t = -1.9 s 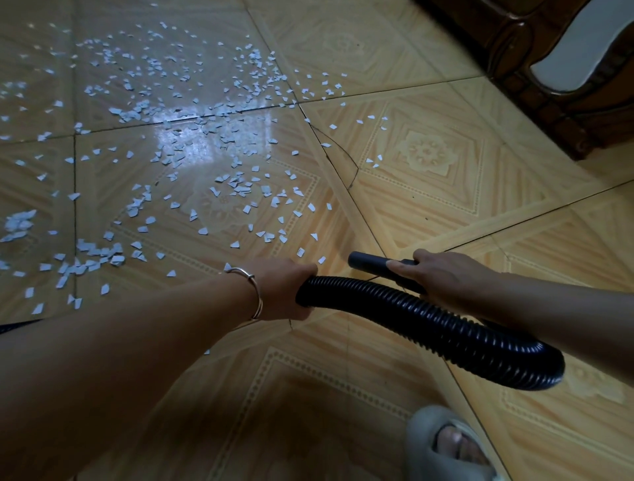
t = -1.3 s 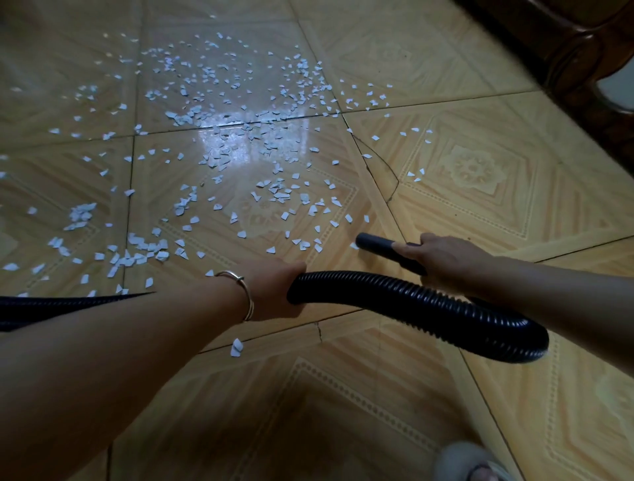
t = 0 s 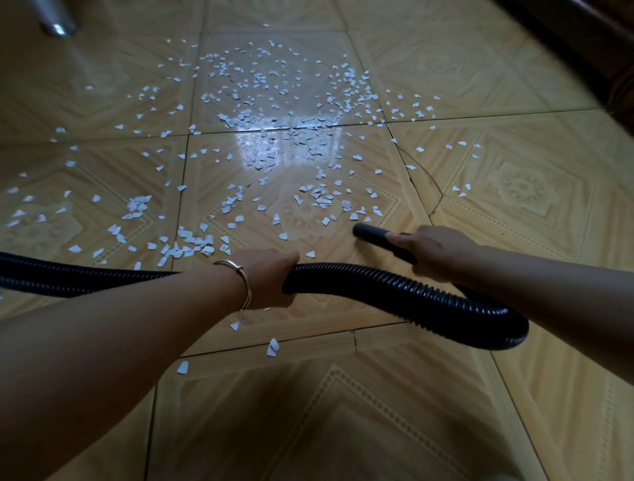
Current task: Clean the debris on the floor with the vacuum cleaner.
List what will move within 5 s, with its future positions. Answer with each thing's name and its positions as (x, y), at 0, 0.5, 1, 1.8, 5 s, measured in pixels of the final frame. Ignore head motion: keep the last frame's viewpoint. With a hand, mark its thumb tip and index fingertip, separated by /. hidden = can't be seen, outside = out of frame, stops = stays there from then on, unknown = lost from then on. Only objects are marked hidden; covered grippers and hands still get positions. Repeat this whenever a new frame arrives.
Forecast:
black ribbed vacuum hose with nozzle: (384, 291) (385, 267) (371, 256) (337, 251) (279, 375)
left hand: (297, 286)/(291, 272) (303, 269)/(296, 255) (290, 261)/(284, 249) (258, 259)/(249, 245) (149, 362)/(164, 344)
right hand: (411, 257)/(380, 226) (417, 230)/(392, 202) (403, 224)/(377, 193) (364, 210)/(340, 185) (295, 316)/(257, 286)

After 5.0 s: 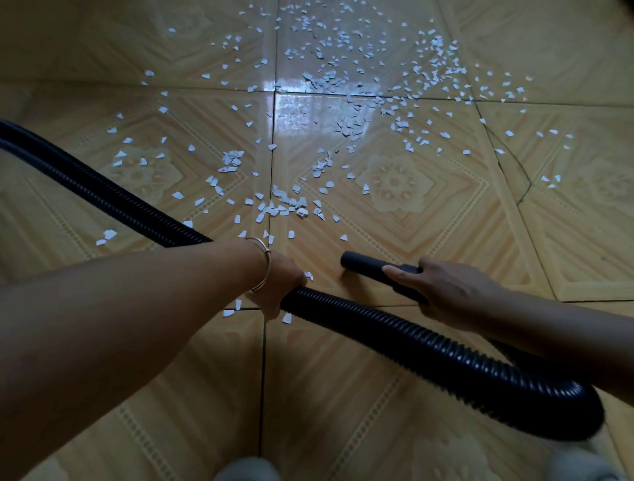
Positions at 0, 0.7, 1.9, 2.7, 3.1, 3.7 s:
black ribbed vacuum hose with nozzle: (391, 335) (350, 303) (353, 276) (330, 250) (348, 253) (342, 234)
left hand: (266, 308)/(272, 294) (240, 285)/(249, 279) (265, 238)/(275, 230) (254, 219)/(267, 211) (273, 217)/(285, 209) (258, 212)/(269, 206)
right hand: (409, 284)/(371, 252) (357, 252)/(329, 220) (368, 206)/(357, 196) (354, 184)/(338, 172) (399, 193)/(384, 184) (364, 170)/(341, 152)

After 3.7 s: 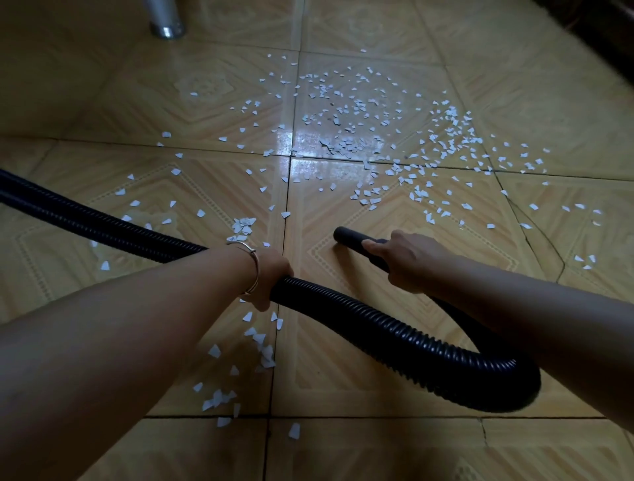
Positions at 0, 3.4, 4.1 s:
black ribbed vacuum hose with nozzle: (362, 325) outside outside
left hand: (268, 298)/(280, 288) (127, 424)/(158, 421) (68, 421)/(89, 423)
right hand: (387, 252)/(361, 230) (266, 442)/(247, 406) (185, 465)/(177, 412)

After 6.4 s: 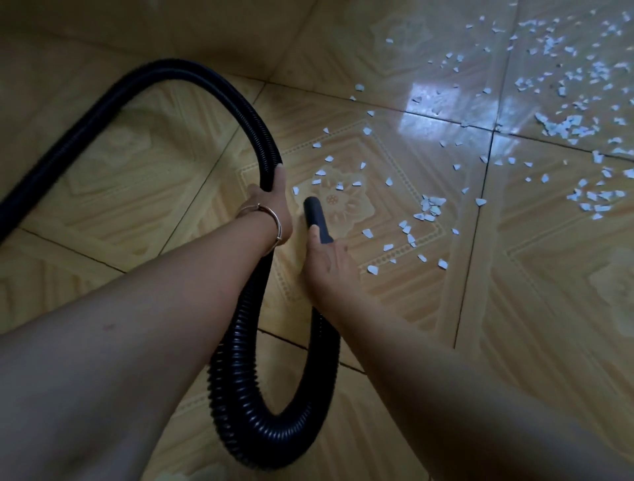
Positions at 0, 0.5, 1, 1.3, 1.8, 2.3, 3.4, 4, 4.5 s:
black ribbed vacuum hose with nozzle: (243, 317) (250, 255) (245, 219) (241, 209) (253, 219) (267, 243) (305, 298) (335, 277) (338, 267)
left hand: (282, 216)/(274, 160) (304, 188)/(289, 136) (298, 146)/(281, 105) (303, 143)/(286, 100) (317, 158)/(303, 116) (341, 184)/(328, 141) (382, 231)/(363, 179) (393, 205)/(371, 159) (393, 192)/(371, 147)
right hand: (311, 257)/(316, 217) (302, 233)/(305, 204) (295, 197)/(309, 168) (298, 185)/(317, 161) (312, 225)/(339, 194) (331, 245)/(355, 213) (368, 310)/(397, 264) (402, 279)/(426, 238) (405, 258)/(429, 221)

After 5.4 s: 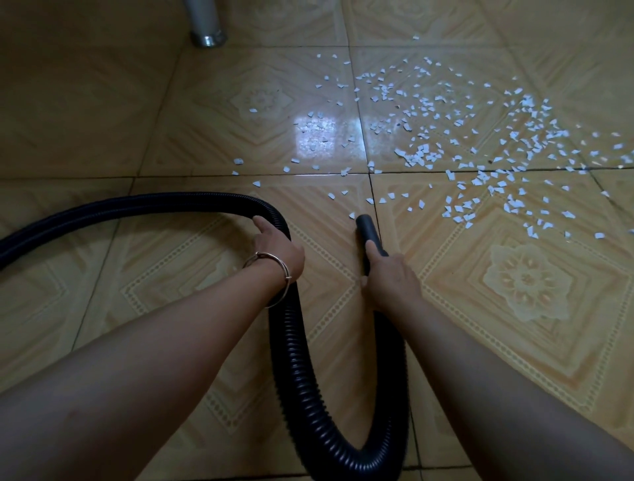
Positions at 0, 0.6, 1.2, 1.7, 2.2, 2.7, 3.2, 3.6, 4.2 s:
black ribbed vacuum hose with nozzle: (288, 337) (237, 330) (214, 274) (203, 238) (200, 179) (214, 160) (231, 158) (234, 163) (230, 172)
left hand: (293, 239)/(252, 213) (252, 238)/(224, 217) (228, 190)/(201, 172) (228, 155)/(196, 141) (231, 115)/(206, 101) (251, 114)/(228, 91) (267, 101)/(252, 93) (280, 116)/(261, 101) (283, 126)/(266, 110)
right hand: (364, 271)/(368, 234) (272, 276)/(268, 237) (247, 211)/(245, 190) (252, 182)/(246, 165) (246, 126)/(250, 117) (266, 134)/(282, 117) (280, 125)/(295, 111) (285, 138)/(305, 120) (291, 156)/(312, 140)

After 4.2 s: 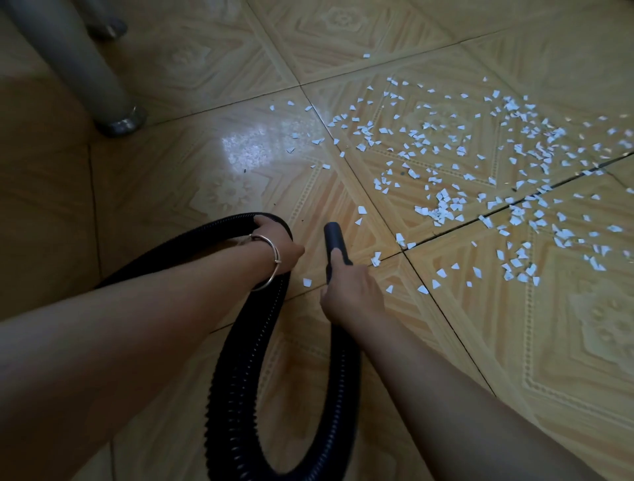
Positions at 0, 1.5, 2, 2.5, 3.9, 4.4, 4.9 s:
black ribbed vacuum hose with nozzle: (251, 332) (298, 316) (329, 335) (333, 374) (458, 339) (468, 319) (450, 295)
right hand: (324, 283)/(336, 247) (372, 269)/(377, 236) (418, 315)/(423, 279) (416, 377)/(409, 328) (557, 322)/(543, 281) (566, 294)/(550, 246) (526, 275)/(510, 230)

